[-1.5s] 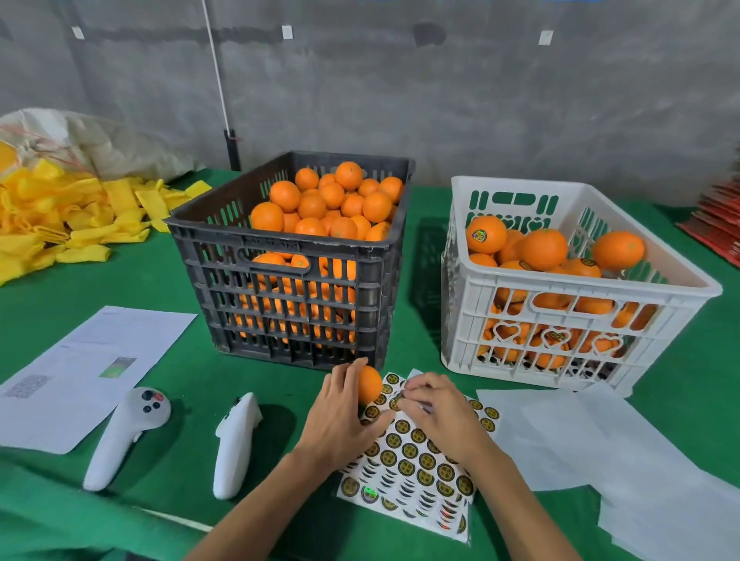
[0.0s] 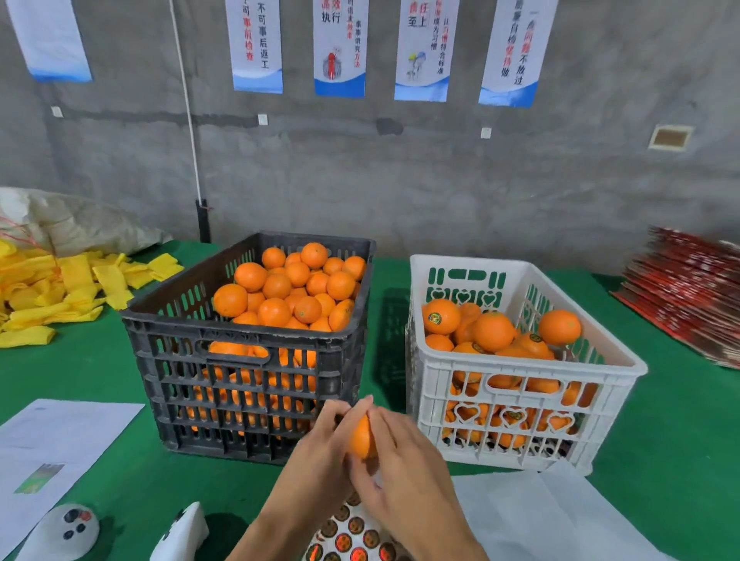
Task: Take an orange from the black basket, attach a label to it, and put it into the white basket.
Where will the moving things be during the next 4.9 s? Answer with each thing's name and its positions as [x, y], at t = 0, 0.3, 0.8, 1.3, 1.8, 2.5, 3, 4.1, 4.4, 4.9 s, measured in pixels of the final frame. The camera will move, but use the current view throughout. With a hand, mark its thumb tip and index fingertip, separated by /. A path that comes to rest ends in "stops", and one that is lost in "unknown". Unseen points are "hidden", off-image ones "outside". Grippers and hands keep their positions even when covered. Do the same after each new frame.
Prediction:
orange: [360, 436] [442, 322] [447, 336] stops
orange: [250, 276] [250, 276] [250, 276] [247, 271] [333, 251] [327, 478] stops
sheet of round stickers: [353, 534] [353, 534] hidden hidden hidden [375, 540] stops
left hand: [366, 453]/[374, 397] [430, 354]/[448, 307] [337, 285]/[328, 255] [235, 304]/[238, 269] [341, 282]/[335, 222] [349, 500]/[344, 450] [343, 504]/[336, 452] [337, 511]/[335, 451] stops
right hand: [346, 448]/[362, 400] [435, 334]/[462, 302] [355, 278]/[368, 251] [287, 299]/[296, 272] [318, 241]/[329, 214] [353, 506]/[358, 471] [348, 499]/[343, 496] [348, 505]/[344, 495] [340, 517]/[345, 493] [352, 494]/[352, 500]

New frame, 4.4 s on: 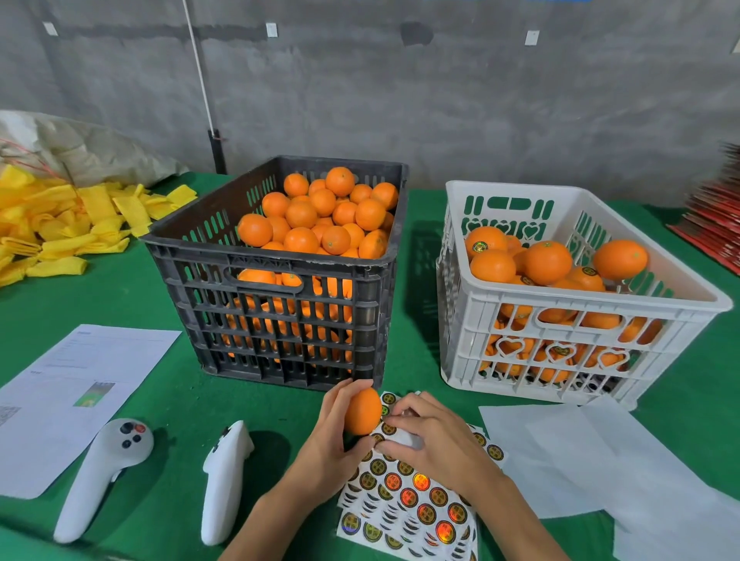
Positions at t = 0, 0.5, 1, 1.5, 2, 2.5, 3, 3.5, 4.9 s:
orange: [361, 411] [361, 410] [402, 346] [585, 194] hidden hidden hidden hidden hidden
orange: [254, 229] [254, 229] [254, 229] [254, 229] [254, 229] [259, 213] [264, 194] [270, 173] [332, 395]
orange: [301, 241] [301, 241] [301, 241] [301, 241] [301, 241] [301, 241] [298, 241] [306, 185] [403, 380]
left hand: [374, 436]/[371, 382] [372, 438]/[371, 382] [411, 375]/[411, 312] [543, 219]/[577, 161] [323, 233]/[305, 195] [258, 254]/[261, 216] [255, 242]/[271, 221] [281, 190]/[276, 142] [359, 442]/[363, 410]
right hand: [377, 441]/[380, 419] [388, 421]/[387, 426] [420, 335]/[410, 322] [549, 197]/[585, 162] [320, 191]/[348, 146] [302, 238]/[316, 194] [301, 249]/[283, 227] [300, 195]/[301, 158] [378, 477]/[380, 429]

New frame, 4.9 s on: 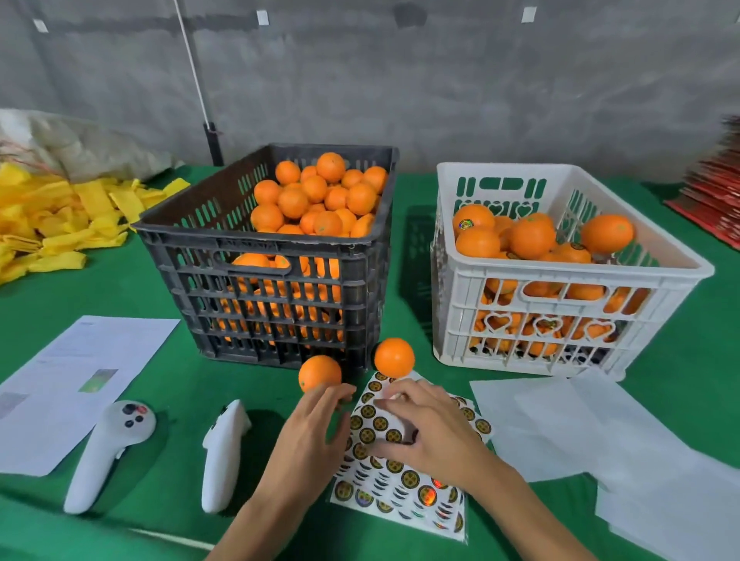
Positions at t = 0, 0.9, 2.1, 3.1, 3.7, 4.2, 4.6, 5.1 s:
sheet of round stickers: [405, 434] [406, 442] [401, 434] [406, 417] [405, 425] [402, 444] [396, 439] [396, 439]
round holographic label: hidden hidden hidden [371, 402] [374, 401] [348, 345] [317, 364] [319, 363]
left hand: [351, 416]/[354, 386] [369, 439]/[370, 426] [351, 414]/[341, 394] [364, 401]/[374, 400] [366, 403]/[375, 397] [334, 419]/[346, 434] [307, 389]/[305, 374] [333, 395]/[332, 344]
right hand: [369, 447]/[372, 404] [383, 420]/[381, 426] [364, 447]/[364, 416] [374, 412]/[382, 423] [383, 407]/[378, 410] [356, 351]/[356, 357] [321, 380]/[322, 362] [377, 365]/[410, 329]

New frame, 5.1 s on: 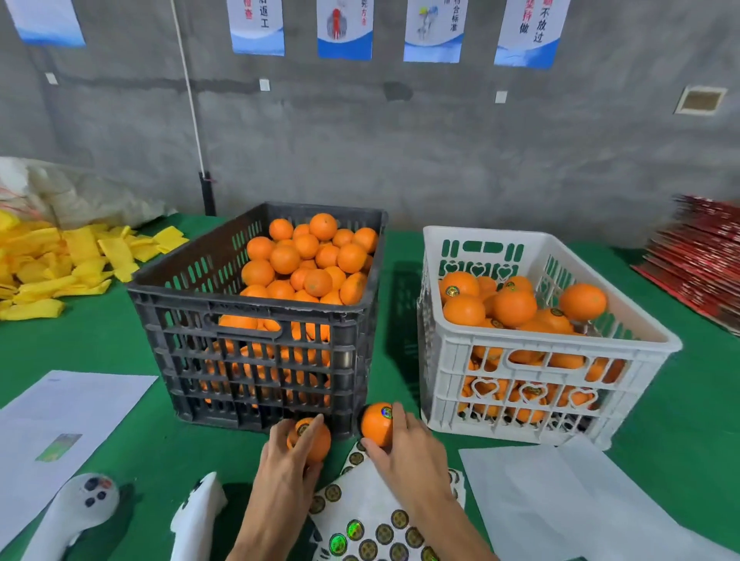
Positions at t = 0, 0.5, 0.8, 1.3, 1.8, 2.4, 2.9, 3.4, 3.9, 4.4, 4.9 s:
orange: [309, 440] [491, 265] [502, 271] hidden hidden hidden hidden hidden hidden hidden hidden
orange: [380, 425] [577, 263] [561, 284] hidden hidden hidden hidden hidden hidden hidden hidden
orange: hidden hidden hidden hidden hidden [290, 240] [260, 262] [279, 442] [276, 465] [279, 483] [280, 478]
orange: hidden hidden hidden hidden hidden [314, 246] [319, 266] [320, 433] [330, 448] stops
sheet of round stickers: [372, 515] [372, 515] [372, 515] [372, 515] [372, 515] [372, 515] [372, 515] [372, 515] [378, 545] [375, 549] [374, 556]
round holographic label: [387, 412] [590, 255] hidden hidden hidden hidden hidden hidden hidden hidden hidden
round holographic label: [303, 429] [474, 250] hidden hidden hidden hidden hidden hidden hidden hidden hidden
left hand: [316, 466]/[318, 409] [498, 287]/[498, 228] [504, 276]/[510, 239] [289, 256]/[294, 224] [271, 274]/[274, 242] [293, 256]/[291, 224] [290, 285]/[263, 232] [302, 459]/[285, 420] [296, 463]/[274, 447] [281, 472]/[280, 467] [280, 474]/[282, 456]
right hand: [364, 432]/[398, 392] [550, 283]/[610, 242] [542, 270]/[575, 239] [300, 251]/[315, 216] [303, 281]/[304, 255] [299, 255]/[315, 243] [293, 281]/[305, 245] [306, 450]/[308, 411] [324, 509]/[328, 471] [325, 517]/[330, 494] [323, 518]/[329, 487]

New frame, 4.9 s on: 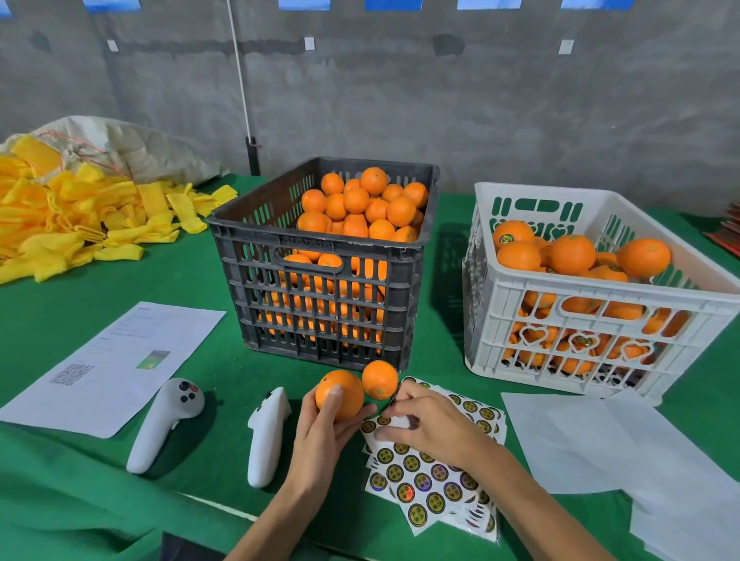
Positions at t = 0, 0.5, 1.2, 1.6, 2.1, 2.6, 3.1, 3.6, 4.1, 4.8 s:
orange: [339, 394] [348, 396] [353, 388] [351, 386] [352, 393] [349, 397] [359, 400] [358, 397] [362, 390] [519, 289]
sheet of round stickers: [419, 468] [427, 473] [434, 466] [432, 462] [429, 469] [416, 481] [408, 491] [408, 485] [446, 435] [446, 435]
left hand: [340, 389]/[339, 379] [346, 388]/[348, 382] [344, 377]/[358, 378] [344, 376]/[355, 372] [392, 414]/[355, 382] [381, 423]/[349, 388] [387, 430]/[362, 387] [386, 427]/[361, 387] [391, 419]/[365, 376] [481, 342]/[477, 283]
right hand: [376, 431]/[379, 410] [383, 422]/[386, 411] [388, 419]/[399, 416] [394, 410]/[387, 405] [385, 414]/[378, 404] [384, 417]/[376, 408] [391, 418]/[398, 427] [398, 409]/[403, 422] [392, 370]/[393, 381] [497, 309]/[529, 278]

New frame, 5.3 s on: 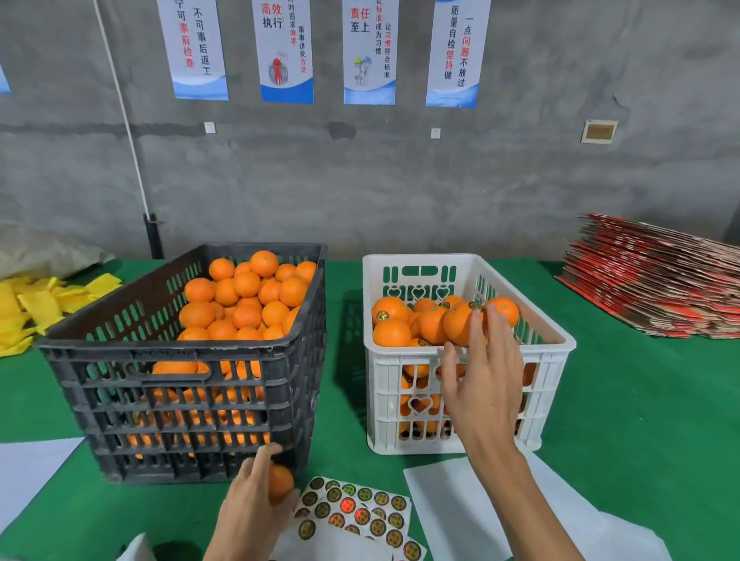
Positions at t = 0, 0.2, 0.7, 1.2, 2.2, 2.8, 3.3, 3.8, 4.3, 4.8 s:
orange: [465, 325] [476, 325] [490, 336] stops
orange: [276, 482] [270, 489] [273, 517] [271, 528] [264, 546] [281, 555] [272, 551] [274, 551] [263, 538] [289, 475]
sheet of round stickers: [330, 546] [330, 546] [330, 546] outside outside outside outside outside outside outside
left hand: [301, 490]/[286, 449] [302, 490]/[276, 465] [263, 491]/[280, 483] [250, 507]/[276, 497] [296, 526]/[281, 515] [323, 542]/[315, 515] [308, 523]/[309, 519] [309, 526]/[311, 514] [287, 505]/[294, 515] [314, 449]/[318, 453]
right hand: [456, 343]/[483, 315] [451, 330]/[492, 306] [326, 505]/[322, 485] outside/[303, 542] [305, 552]/[321, 504] [318, 516]/[308, 530] [315, 514]/[302, 525] [316, 515]/[302, 520] [317, 496]/[319, 478] [309, 460]/[310, 451]

